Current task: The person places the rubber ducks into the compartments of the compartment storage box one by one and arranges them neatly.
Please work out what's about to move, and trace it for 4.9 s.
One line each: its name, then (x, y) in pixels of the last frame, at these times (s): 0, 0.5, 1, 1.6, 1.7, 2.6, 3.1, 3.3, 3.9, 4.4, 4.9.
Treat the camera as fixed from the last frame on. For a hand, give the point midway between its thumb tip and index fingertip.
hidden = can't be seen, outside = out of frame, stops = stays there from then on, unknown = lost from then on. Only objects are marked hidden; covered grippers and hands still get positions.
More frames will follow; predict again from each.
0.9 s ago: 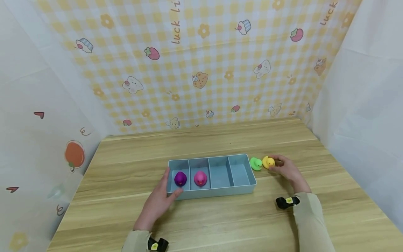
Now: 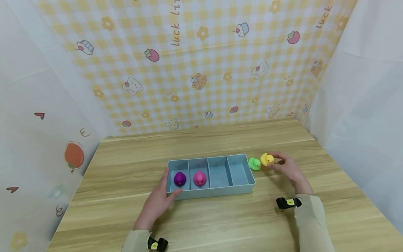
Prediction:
yellow rubber duck: (267, 160) (264, 160) (257, 160) (246, 162) (245, 162) (228, 166) (222, 170) (220, 171) (218, 174) stops
right hand: (267, 160) (264, 160) (257, 160) (245, 164) (244, 164) (227, 168) (220, 173) (219, 174) (216, 178) stops

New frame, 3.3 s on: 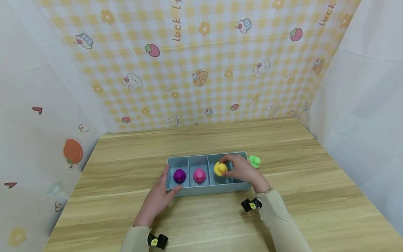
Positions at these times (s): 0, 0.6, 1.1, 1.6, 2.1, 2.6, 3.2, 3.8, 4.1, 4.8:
right hand: (219, 171) (216, 176) (216, 176) (216, 176) (218, 170) (226, 164) (239, 161) (249, 160) (254, 160) (255, 161)

